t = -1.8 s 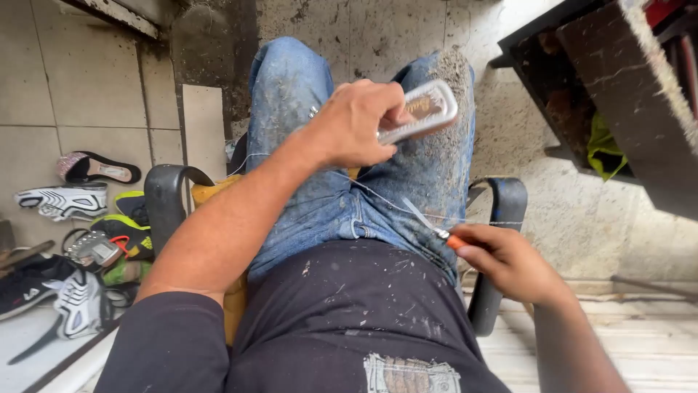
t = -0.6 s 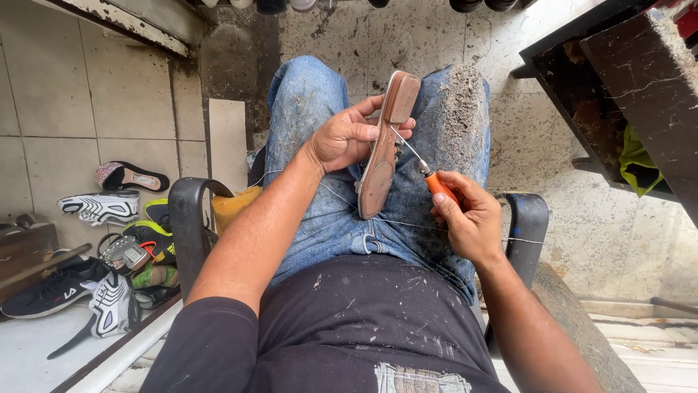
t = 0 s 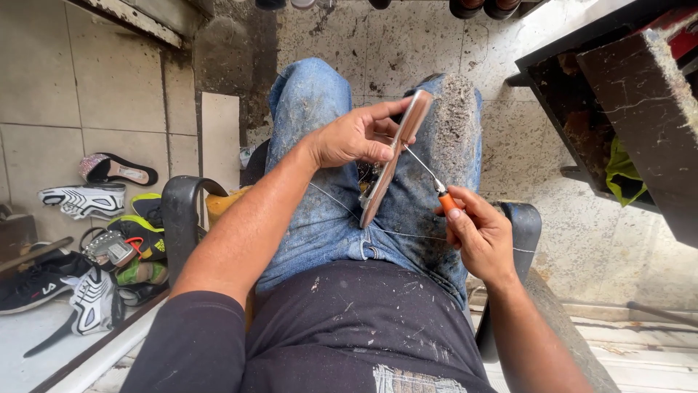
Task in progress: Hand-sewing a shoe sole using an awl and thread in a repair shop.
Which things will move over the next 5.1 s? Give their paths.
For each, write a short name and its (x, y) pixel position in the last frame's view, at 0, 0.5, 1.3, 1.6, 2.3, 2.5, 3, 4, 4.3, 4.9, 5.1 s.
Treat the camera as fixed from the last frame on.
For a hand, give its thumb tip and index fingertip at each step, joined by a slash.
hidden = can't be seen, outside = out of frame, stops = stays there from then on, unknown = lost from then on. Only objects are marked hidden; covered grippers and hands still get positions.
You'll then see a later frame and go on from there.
silver studded sandal: (395, 158) (398, 162) (389, 160) (388, 161) (389, 165) (391, 160) (414, 159) (408, 163) stops
orange-handled awl: (444, 196) (460, 196) (447, 179) (445, 178) (426, 172) (438, 169) (461, 175) (457, 192) (457, 192) (455, 186) (442, 152)
white thread: (393, 231) (393, 231) (393, 231) (393, 231) (393, 231) (393, 231) (365, 220) (239, 156) (373, 225) (261, 180) (292, 177)
left hand: (393, 159)/(412, 99) (400, 162)/(416, 91) (391, 160)/(416, 95) (391, 161)/(415, 95) (392, 163)/(414, 99) (398, 164)/(411, 92) (323, 218)/(309, 217) (216, 180)/(173, 127) (356, 228)/(363, 224) (368, 146)/(374, 161) (398, 126)/(406, 125)
right hand: (455, 212)/(451, 190) (467, 213)/(461, 191) (451, 195)/(447, 177) (452, 194)/(445, 175) (431, 185)/(428, 167) (438, 179)/(436, 162) (452, 208)/(464, 187) (400, 233)/(404, 237) (387, 232)/(389, 233) (431, 174)/(440, 168) (432, 149)/(446, 139)

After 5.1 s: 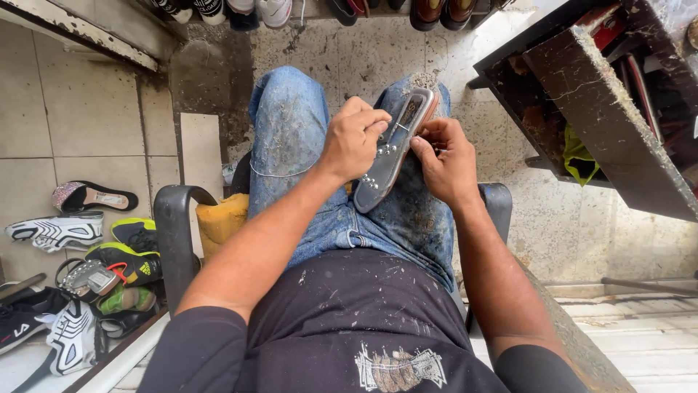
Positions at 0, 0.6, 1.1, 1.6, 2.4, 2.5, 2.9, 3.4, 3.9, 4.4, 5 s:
silver studded sandal: (394, 150) (390, 151) (384, 142) (376, 141) (367, 147) (369, 145) (374, 146) (374, 155) (377, 156) (386, 164) (380, 164)
orange-handled awl: (425, 139) (419, 138) (476, 166) (646, 197) (412, 143) (408, 146) (555, 177) (600, 173) (592, 203) hidden hidden
white thread: (289, 175) (290, 170) (266, 171) (442, 148) (351, 126) (317, 125) (459, 122) (476, 121) (459, 126) (312, 116) (323, 112)
left hand: (383, 120)/(389, 120) (383, 148)/(380, 138) (394, 151)/(386, 122) (383, 140)/(379, 112) (362, 160)/(345, 113) (384, 161)/(368, 117) (373, 131)/(375, 108) (376, 149)/(376, 115) (382, 147)/(383, 116) (393, 158)/(360, 149) (304, 117)/(262, 80)
right hand: (415, 138)/(427, 128) (399, 141)/(421, 137) (386, 141)/(434, 144) (600, 210)/(649, 215) (387, 152)/(398, 112) (391, 149)/(394, 125) (534, 120)/(544, 110) (582, 111)/(599, 96) (587, 137)/(619, 119) (375, 110)/(399, 80) (381, 118)/(395, 98)

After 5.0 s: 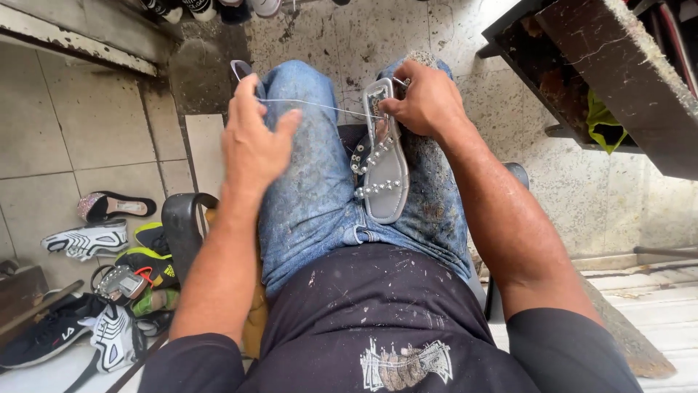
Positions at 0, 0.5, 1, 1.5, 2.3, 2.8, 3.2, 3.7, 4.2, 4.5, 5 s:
silver studded sandal: (383, 153) (391, 144) (383, 143) (386, 142) (383, 142) (382, 144) (384, 145) (385, 145) (383, 138) stops
orange-handled awl: hidden (512, 163) (588, 156) (657, 164) (447, 216) (430, 172) (433, 175) (452, 171) (453, 155) (451, 152) (447, 152)
white thread: (316, 105) (426, 116) (470, 105) (495, 107) (418, 130) stops
left hand: (298, 112)/(251, 77) (401, 141)/(390, 91) (386, 135)/(381, 94) (388, 134)/(391, 94) (382, 123)/(384, 94) (375, 129)/(382, 97) (375, 130)/(384, 99) (387, 143)/(396, 83) (381, 142)/(397, 88) stops
right hand: (380, 104)/(394, 80) (478, 99)/(481, 76) (563, 89)/(566, 74) (634, 100)/(645, 91) (437, 237)/(438, 212) (430, 185)/(427, 152) (432, 187)/(429, 157) (455, 188)/(443, 158) (455, 167)/(443, 143) stops

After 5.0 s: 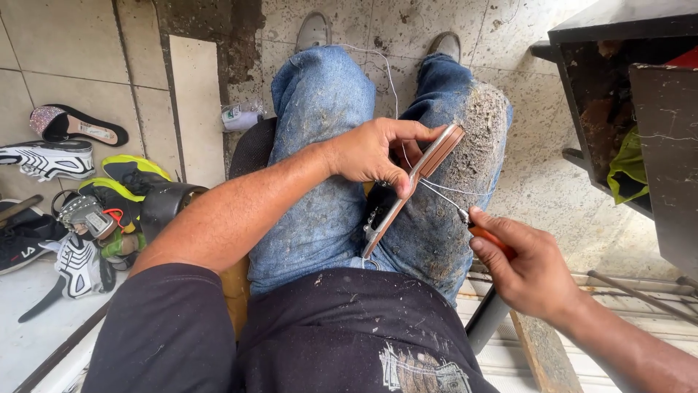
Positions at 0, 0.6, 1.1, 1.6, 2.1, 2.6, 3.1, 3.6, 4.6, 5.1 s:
silver studded sandal: (409, 190) (410, 189) (411, 186) (411, 188) (425, 202) (421, 198) (419, 200) (419, 193) (433, 186) (286, 294)
orange-handled awl: (478, 229) (475, 224) (473, 219) (465, 217) (473, 200) (465, 190) (459, 188) hidden hidden (470, 209)
white thread: (447, 189) (447, 189) (447, 189) (447, 189) (418, 157) (398, 159) (398, 105) (173, 130) hidden hidden
left hand: (407, 198)/(445, 136) (408, 196)/(446, 136) (409, 192)/(445, 134) (415, 196)/(443, 125) (414, 198)/(414, 140) (369, 158)/(369, 154) (371, 30)/outside outside unknown
right hand: (475, 248)/(471, 213) (477, 237)/(465, 211) (471, 238)/(471, 203) (458, 230)/(460, 205) (461, 192)/(460, 193) (457, 185)/(458, 185) (454, 189)/(447, 190) (453, 182)/(448, 186) (468, 180)/(463, 187) (290, 314)/(270, 310)

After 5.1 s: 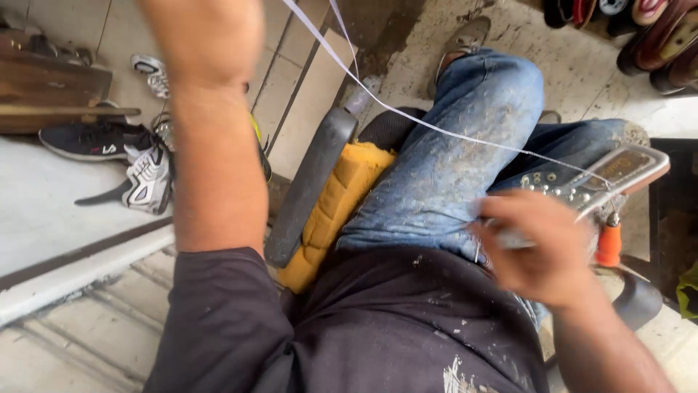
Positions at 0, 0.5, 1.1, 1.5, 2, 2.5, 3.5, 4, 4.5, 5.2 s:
white thread: hidden (397, 57) outside (361, 49) (400, 118) (446, 66) (420, 55) (386, 119) (364, 92) (343, 55)
white thread spool in plastic wrap: (362, 96) (362, 96) (321, 43) (379, 13) (416, 28) (357, 11) outside (265, 48) (311, 113) (368, 99)
right hand: (488, 221)/(481, 205) (351, 32)/(386, 41) outside unknown

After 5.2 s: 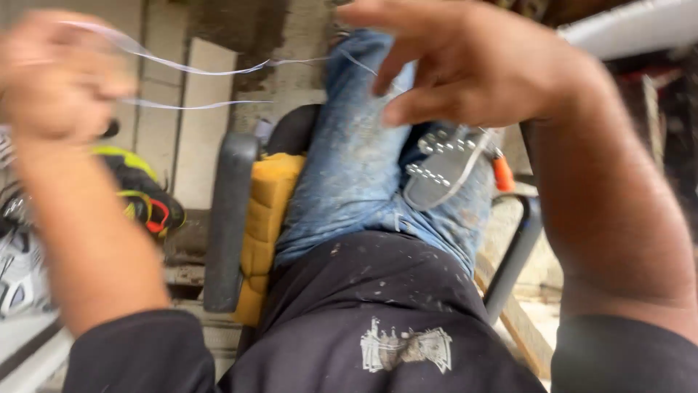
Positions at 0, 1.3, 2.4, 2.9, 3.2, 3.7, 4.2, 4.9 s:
silver studded sandal: (453, 164) (459, 150) (459, 150) (451, 141) stops
orange-handled awl: (501, 167) (493, 141) hidden (589, 184) (576, 219) (481, 237) stops
white thread: (218, 73) (497, 123) (401, 110) (493, 133) (488, 146) (474, 152) (479, 145) (495, 149)
left hand: (106, 64)/(99, 39) (489, 100)/(489, 107) (486, 161)/(464, 138) (461, 144)/(458, 126) (463, 147)/(457, 119) (459, 145)/(454, 113) (460, 144)/(455, 111) (462, 146)/(468, 122)
right hand: (393, 123)/(348, 12) (485, 138)/(487, 141) (469, 141)/(473, 149) (496, 137)/(525, 163) (488, 188)/(504, 169) (481, 194)/(488, 193) (492, 162)/(507, 163) (519, 181)/(527, 186)

